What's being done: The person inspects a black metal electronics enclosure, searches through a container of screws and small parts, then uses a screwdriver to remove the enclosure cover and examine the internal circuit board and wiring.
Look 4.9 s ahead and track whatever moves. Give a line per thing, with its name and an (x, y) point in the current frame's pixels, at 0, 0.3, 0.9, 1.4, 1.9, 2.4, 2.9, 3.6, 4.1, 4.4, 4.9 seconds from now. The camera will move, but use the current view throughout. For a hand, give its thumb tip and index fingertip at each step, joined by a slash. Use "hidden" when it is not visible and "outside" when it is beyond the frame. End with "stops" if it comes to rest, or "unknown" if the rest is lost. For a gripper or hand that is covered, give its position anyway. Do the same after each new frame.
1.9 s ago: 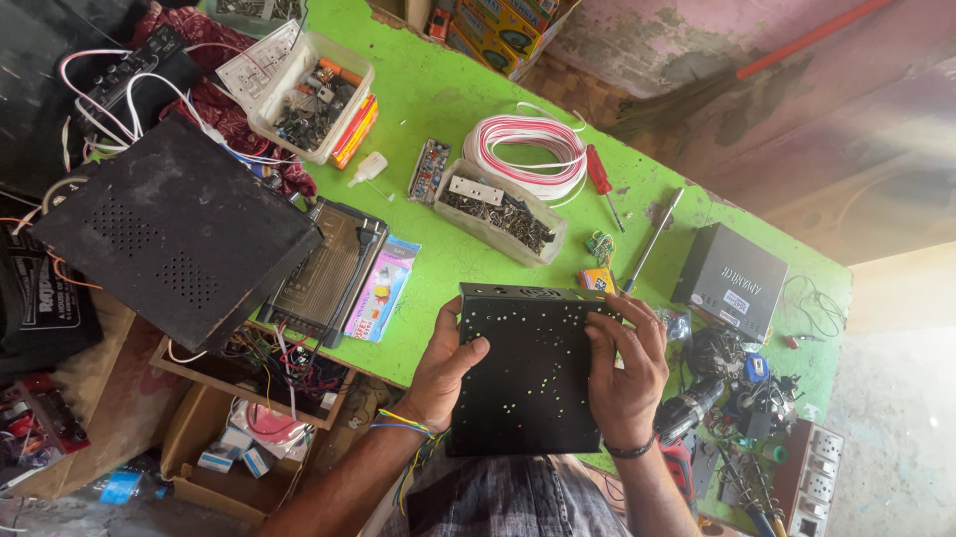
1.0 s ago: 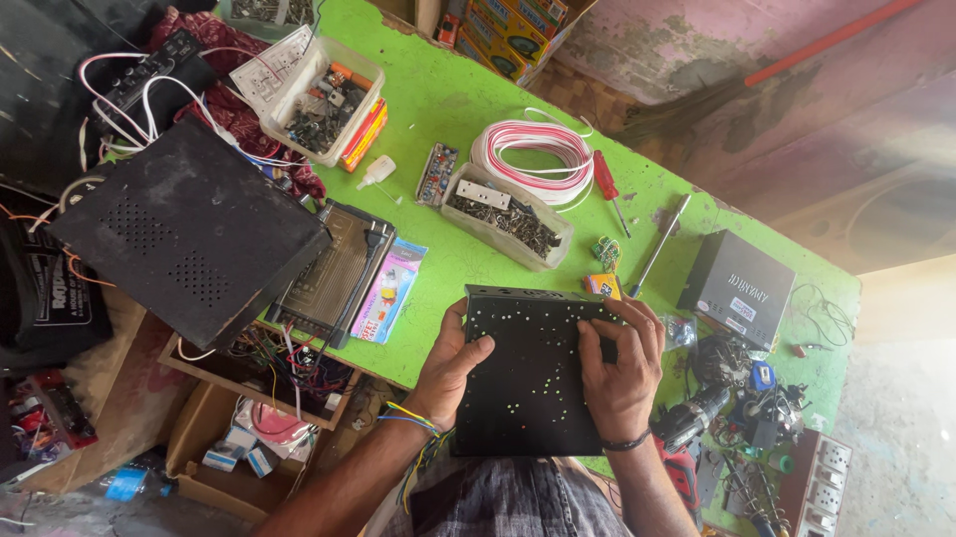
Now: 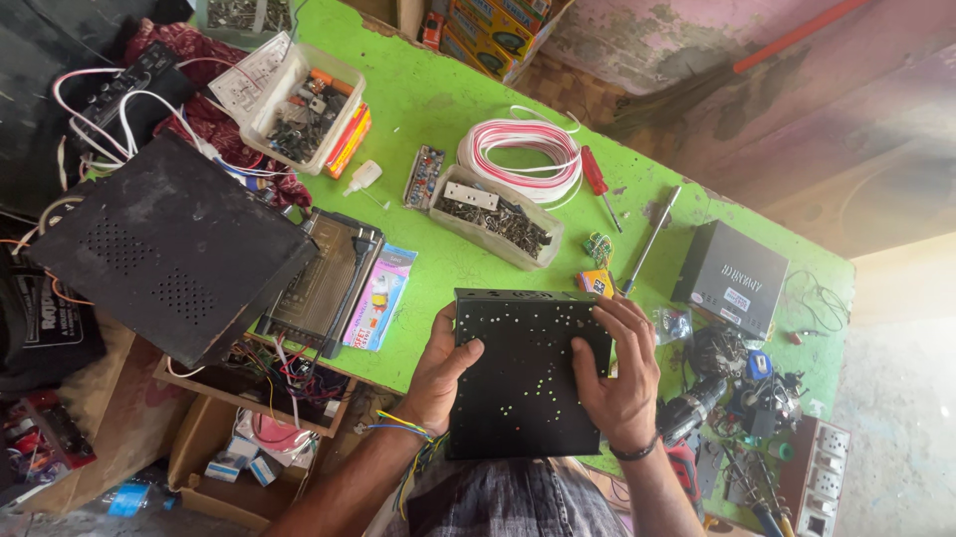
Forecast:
black perforated metal enclosure: (524, 373) (524, 377) (525, 378) (495, 377) (470, 360) (438, 359) (476, 388) (463, 387) (459, 382) (452, 332) (475, 323)
left hand: (480, 344)/(476, 298) (482, 347)/(475, 299) (481, 350)/(473, 302) (455, 356)/(447, 307) (425, 341)/(419, 293) (386, 356)/(386, 295) (471, 401)/(464, 314) (467, 367)/(463, 326) (449, 373)/(442, 325) (443, 357)/(420, 314) (472, 346)/(455, 305)
right hand: (577, 338)/(595, 312) (579, 332)/(588, 322) (575, 333)/(587, 325) (546, 335)/(555, 326) (540, 333)/(564, 306) (499, 356)/(492, 317) (490, 392)/(475, 335) (502, 377)/(492, 325) (572, 349)/(552, 325) (674, 257)/(669, 261) (583, 196)/(616, 174)

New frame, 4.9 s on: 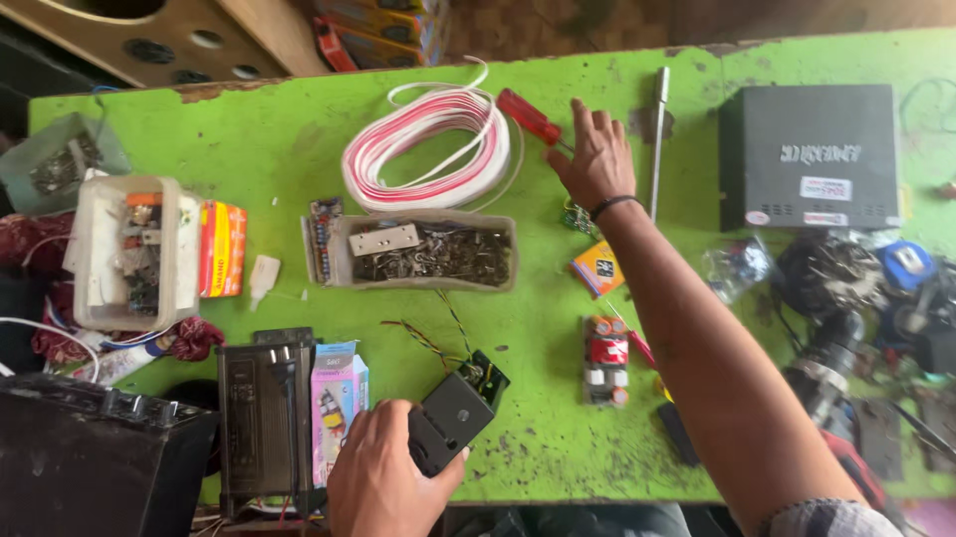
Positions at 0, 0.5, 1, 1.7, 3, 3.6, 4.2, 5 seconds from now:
black perforated metal enclosure: (454, 413) (463, 420) (524, 405) (475, 461) outside outside outside (480, 521)
red-handled screwdriver: (533, 119) (578, 276) (630, 461) outside outside outside outside (600, 482)
green circuit board with heatsink: hidden hidden hidden (529, 474) (529, 474) (529, 474) (529, 474) (515, 438)
left hand: (463, 446)/(417, 402) (472, 433)/(415, 355) (516, 437)/(486, 397) (554, 505)/(548, 470) outside outside outside/(492, 487) (536, 503)/(488, 450)
right hand: (544, 149)/(574, 96) (738, 147)/(730, 149) (626, 465)/(602, 454) (701, 534)/(709, 506) outside/(593, 534) outside (594, 524)/(609, 516) (572, 462)/(578, 438)

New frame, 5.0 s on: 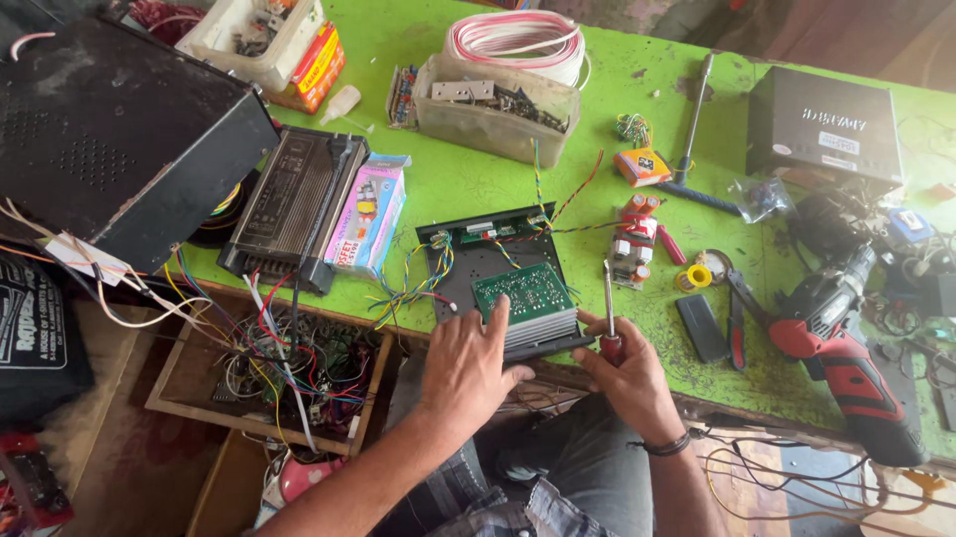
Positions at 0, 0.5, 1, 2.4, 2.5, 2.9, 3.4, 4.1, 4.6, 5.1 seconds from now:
black perforated metal enclosure: (496, 283) (493, 270) (496, 283) (511, 281) (516, 269) (463, 228) (470, 331) outside (418, 433) (456, 226)
red-handled screwdriver: (611, 334) (615, 350) (629, 376) (648, 346) stops
green circuit board with heatsink: (524, 303) (526, 305) (525, 290) (530, 261) hidden hidden hidden hidden hidden hidden
left hand: (529, 377)/(496, 300) (545, 368)/(493, 296) (510, 320)/(502, 288) (525, 276)/(537, 252) (526, 241)/(537, 239) (457, 171)/(486, 175) (464, 256)/(502, 257) (500, 470)/(539, 479) (482, 374)/(533, 375) (449, 242)/(485, 227)
right hand: (574, 353)/(585, 332) (577, 365)/(586, 334) (586, 380)/(596, 354) (564, 296)/(597, 259) (563, 264)/(591, 240) (518, 207)/(533, 168) (533, 279)/(544, 261) (570, 509)/(577, 497) (565, 351)/(568, 339) (504, 225)/(499, 209)

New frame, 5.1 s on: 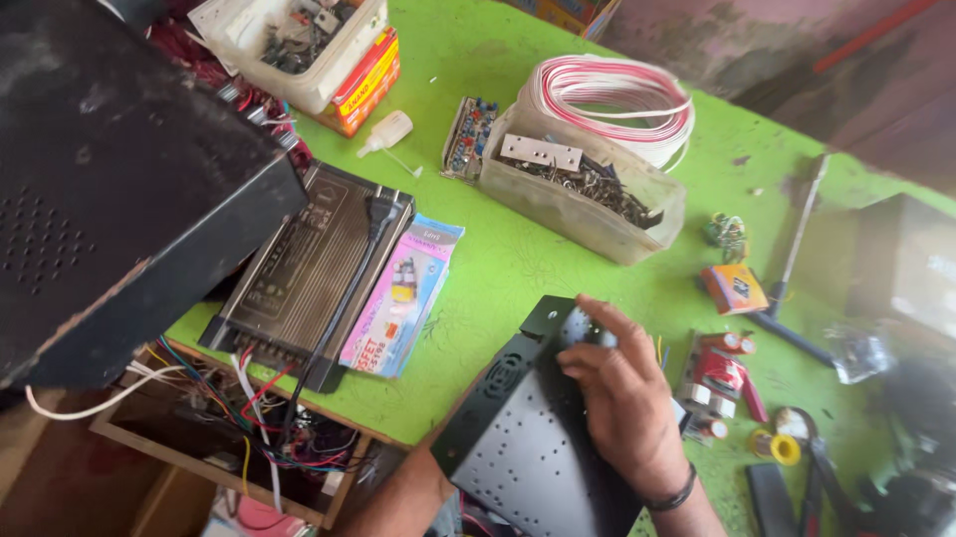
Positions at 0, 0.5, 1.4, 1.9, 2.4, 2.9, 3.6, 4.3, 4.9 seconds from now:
black perforated metal enclosure: (538, 433) (526, 421) (507, 412) (512, 420) (527, 418) (525, 415) (519, 414) stops
left hand: (488, 341)/(533, 330) (458, 342)/(503, 328) (460, 362)/(508, 353) (455, 390)/(503, 381) (460, 392)/(516, 388) (465, 393)/(515, 391) (478, 380)/(531, 374) (462, 407)/(503, 405) (465, 404)/(505, 403)
right hand: (571, 369)/(572, 352) (568, 347)/(572, 331) (581, 346)/(589, 331) (574, 339)/(582, 324) (584, 331)/(593, 319) (594, 330)/(603, 316) (577, 331)/(587, 320) stops

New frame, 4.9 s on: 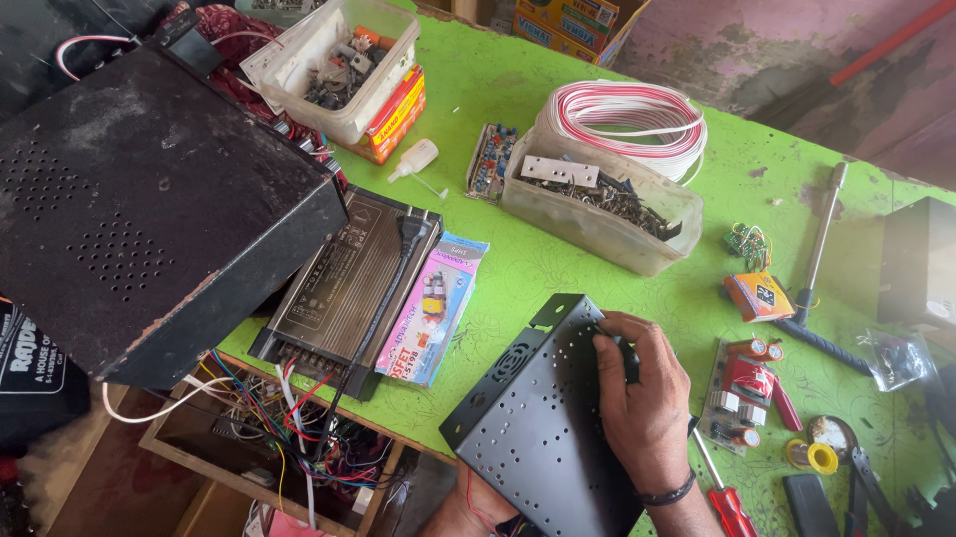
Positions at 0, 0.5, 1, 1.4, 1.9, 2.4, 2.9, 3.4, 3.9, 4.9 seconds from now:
left hand: (494, 420)/(533, 418) (502, 413)/(548, 409) (504, 408)/(553, 405) (502, 401)/(554, 396) (479, 400)/(547, 390) (472, 415)/(544, 397) (463, 412)/(535, 394) (466, 411)/(528, 392) (479, 414)/(544, 399) (474, 414)/(532, 400)

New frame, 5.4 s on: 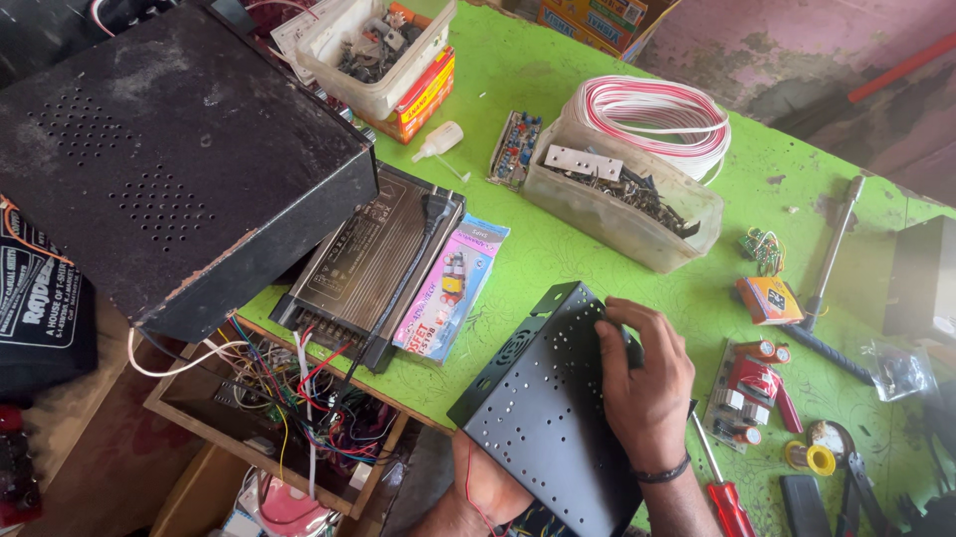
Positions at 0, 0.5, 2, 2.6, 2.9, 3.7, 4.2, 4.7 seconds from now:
right hand: (605, 325)/(614, 313) (606, 333)/(611, 315) (589, 338)/(587, 318) (586, 332)/(597, 329) (587, 333)/(599, 324) (597, 329)/(608, 326) (601, 340)/(601, 325) (602, 336)/(613, 326)

